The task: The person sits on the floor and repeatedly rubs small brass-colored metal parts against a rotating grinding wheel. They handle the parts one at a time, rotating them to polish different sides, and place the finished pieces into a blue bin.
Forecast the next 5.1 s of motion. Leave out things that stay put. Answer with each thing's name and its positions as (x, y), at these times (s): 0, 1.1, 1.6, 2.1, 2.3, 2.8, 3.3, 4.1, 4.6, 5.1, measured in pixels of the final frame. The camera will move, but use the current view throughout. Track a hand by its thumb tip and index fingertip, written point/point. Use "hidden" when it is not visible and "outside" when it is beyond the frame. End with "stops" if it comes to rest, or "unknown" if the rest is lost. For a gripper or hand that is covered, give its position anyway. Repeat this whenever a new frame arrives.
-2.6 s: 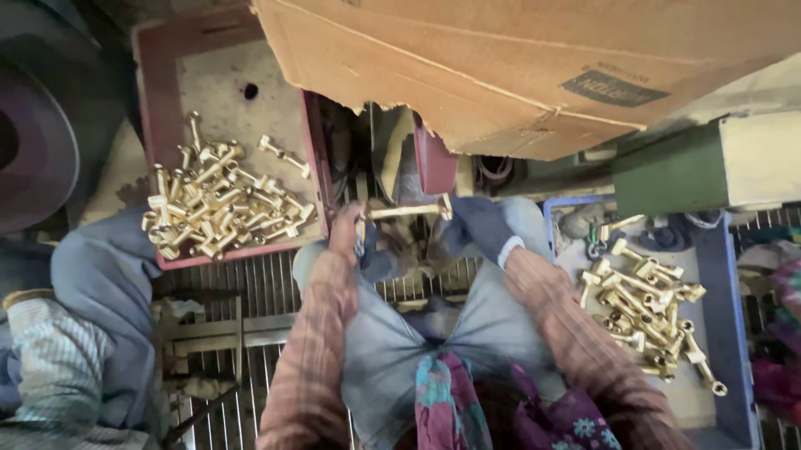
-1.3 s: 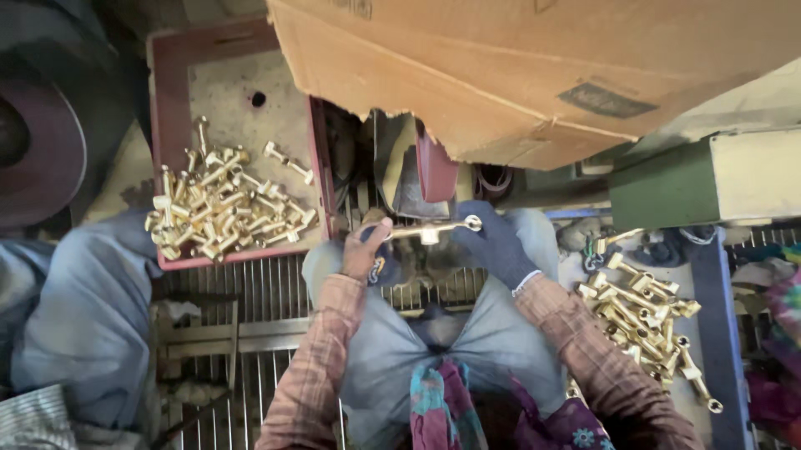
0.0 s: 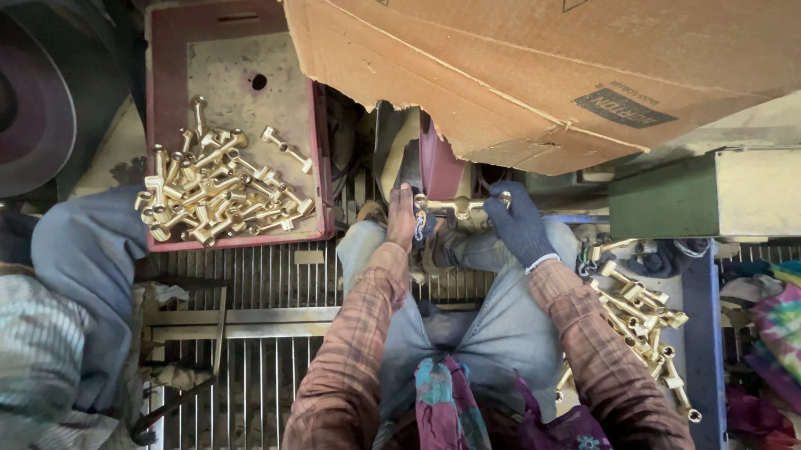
brass three-port pipe fitting: (462, 205) (459, 201) (469, 209) (466, 207) (463, 206) (461, 200) (441, 229) (419, 204) stops
left hand: (403, 186)/(401, 186) (410, 194)/(416, 196) (413, 204)/(419, 207) (404, 189)/(408, 192) (407, 187)/(413, 192) (410, 191)/(418, 198) (388, 216)/(388, 210) (372, 177)/(377, 189) stops
right hand: (490, 205)/(495, 192) (488, 188)/(486, 200) (496, 201)/(492, 202) (494, 211)/(503, 191) (488, 198)/(493, 189) (482, 185)/(486, 200) (487, 232)/(485, 205) (458, 204)/(463, 187) (459, 202)/(453, 192) (460, 194)/(453, 192)

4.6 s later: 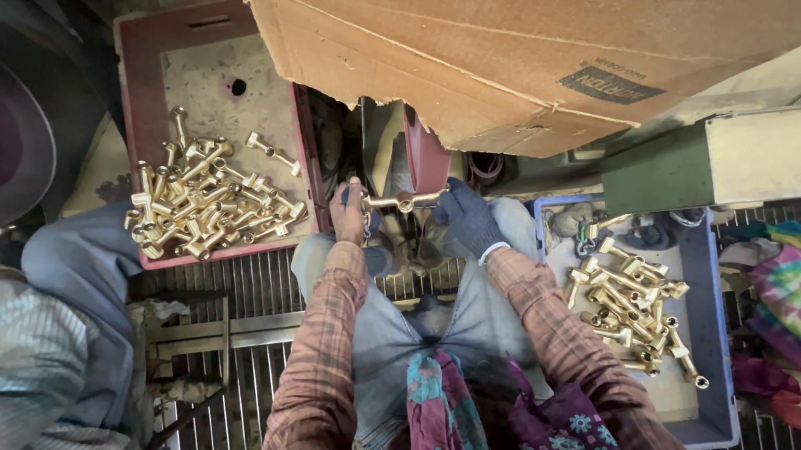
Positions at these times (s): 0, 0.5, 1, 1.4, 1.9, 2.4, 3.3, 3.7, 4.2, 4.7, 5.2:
brass three-port pipe fitting: (404, 201) (403, 198) (401, 194) (402, 204) (409, 199) (401, 192) (440, 255) (449, 208) (448, 193) (443, 190) (458, 205)
left hand: (354, 180)/(363, 194) (359, 183)/(364, 189) (362, 180)/(365, 193) (361, 186)/(361, 199) (367, 192)/(357, 187) (365, 188)/(367, 187) (369, 216)/(387, 218) (389, 191)/(396, 194) (393, 185)/(396, 186) (396, 190)/(402, 194) (395, 203)/(399, 200)
right hand: (444, 195)/(438, 185) (445, 187)/(438, 185) (449, 179)/(439, 188) (448, 190)/(442, 205) (458, 199)/(452, 179) (446, 172)/(440, 190) (461, 284)/(461, 254) (479, 211)/(480, 186) (471, 187)/(471, 179) (468, 177)/(470, 187) (483, 199)/(487, 188)

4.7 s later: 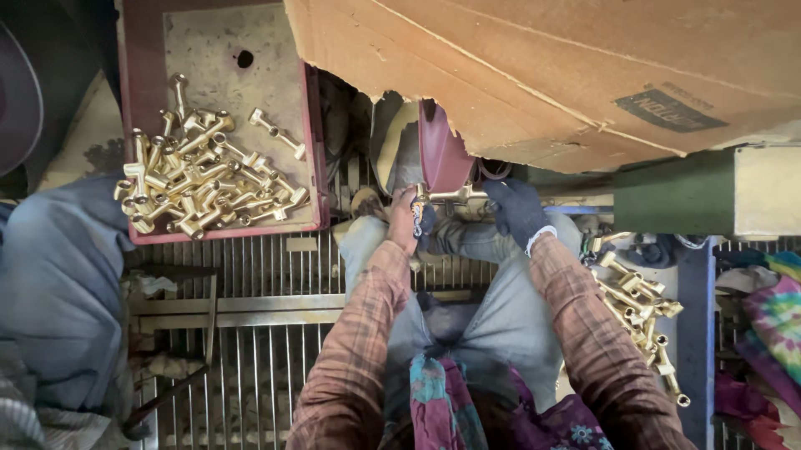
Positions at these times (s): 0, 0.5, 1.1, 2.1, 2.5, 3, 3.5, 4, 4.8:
brass three-port pipe fitting: (462, 194) (477, 212) (461, 187) (422, 199) (416, 194) (416, 194) (428, 200) (424, 198) (467, 201)
left hand: (412, 189)/(417, 193) (411, 203)/(415, 200) (406, 174)/(419, 180) (375, 181)/(374, 180) (374, 178)/(376, 180) (373, 182)/(379, 189) (386, 189)/(380, 179) (390, 189)/(388, 191) (404, 179)/(411, 184)
right hand: (491, 185)/(491, 195) (505, 209)/(510, 199) (488, 176)/(493, 195) (467, 203)/(463, 183) (465, 194)/(457, 189) (460, 195)/(459, 208) (478, 204)/(474, 182) (470, 181)/(462, 191) (499, 203)/(502, 187)

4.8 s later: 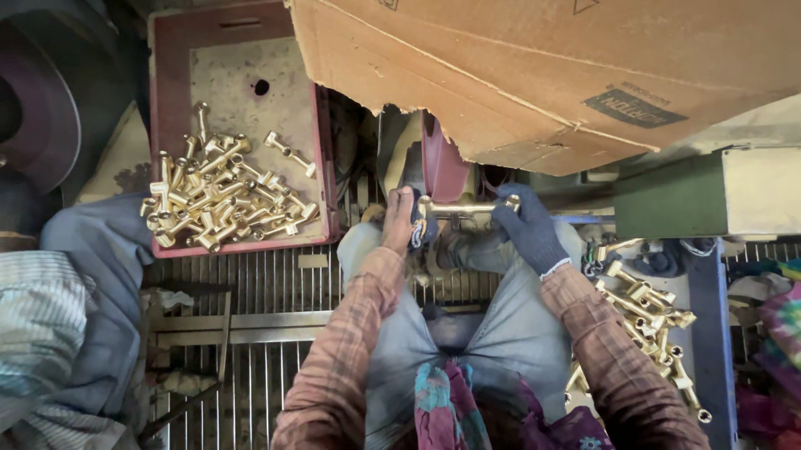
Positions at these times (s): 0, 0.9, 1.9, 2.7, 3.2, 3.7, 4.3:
brass three-port pipe fitting: (468, 209) (465, 207) (458, 204) (422, 209) (415, 207) (416, 212) (284, 166)
brass three-port pipe fitting: (590, 297) (590, 297) (590, 297) (590, 297) (590, 297) (590, 297) (606, 299)
left hand: (406, 189)/(414, 194) (416, 196)/(426, 206) (411, 185)/(420, 193) (378, 191)/(377, 190) (379, 186)/(381, 190) (386, 196)/(381, 203) (318, 219)/(292, 202)
right hand: (498, 210)/(501, 193) (491, 181)/(493, 208) (489, 182)/(490, 198) (470, 213)/(467, 189) (462, 195)/(455, 199) (464, 188)/(458, 214) (583, 294)/(606, 291)

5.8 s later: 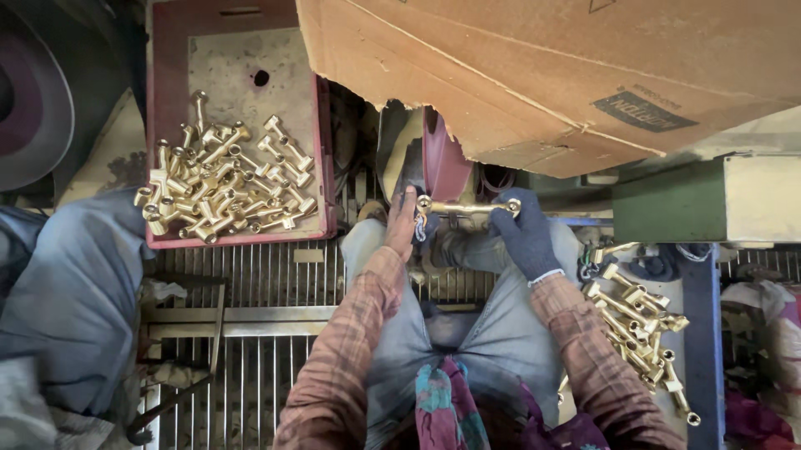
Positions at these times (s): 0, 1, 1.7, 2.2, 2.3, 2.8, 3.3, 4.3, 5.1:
brass three-port pipe fitting: (468, 209) (464, 205) (475, 216) (474, 206) (469, 207) (465, 207) (441, 220) (425, 204) (422, 198)
left hand: (408, 192)/(412, 188) (416, 197)/(423, 197) (422, 210)/(430, 209) (415, 193)/(420, 193) (414, 192)/(420, 192) (415, 195)/(426, 202) (386, 214)/(388, 206) (376, 184)/(381, 189) (378, 193)/(381, 199)
right hand: (496, 212)/(503, 200) (495, 194)/(492, 198) (505, 204)/(509, 220) (503, 211)/(511, 192) (499, 206)/(507, 191) (492, 210)/(483, 202) (492, 229)/(487, 205) (467, 205)/(463, 194) (472, 190)/(463, 196)

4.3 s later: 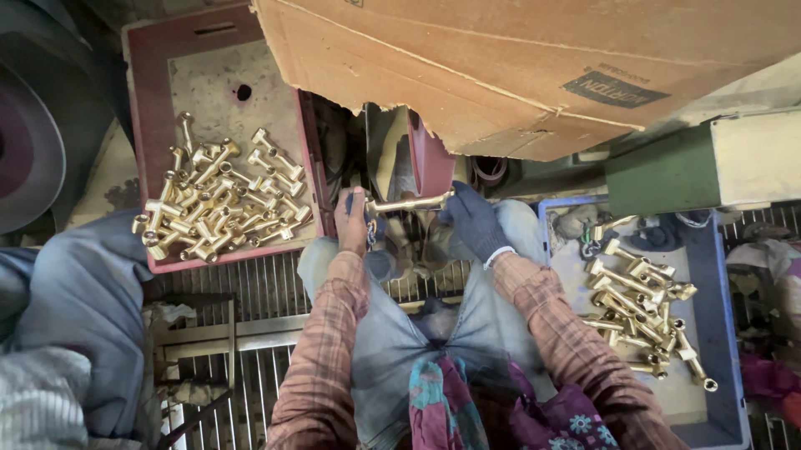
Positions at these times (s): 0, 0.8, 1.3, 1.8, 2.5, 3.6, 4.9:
brass three-port pipe fitting: (409, 204) (407, 198) (406, 219) (414, 201) (417, 219) (450, 199) (460, 202)
left hand: (359, 190)/(365, 194) (364, 197)/(368, 203) (358, 214)/(359, 207) (373, 195)/(369, 185) (375, 213)/(377, 219) (392, 188)/(392, 187) (404, 206)/(408, 200)
right hand: (451, 199)/(446, 189) (454, 184)/(446, 191) (459, 216)/(450, 215) (459, 199)/(453, 181) (458, 198)/(457, 204) (477, 196)/(481, 181) (489, 190)/(486, 198)

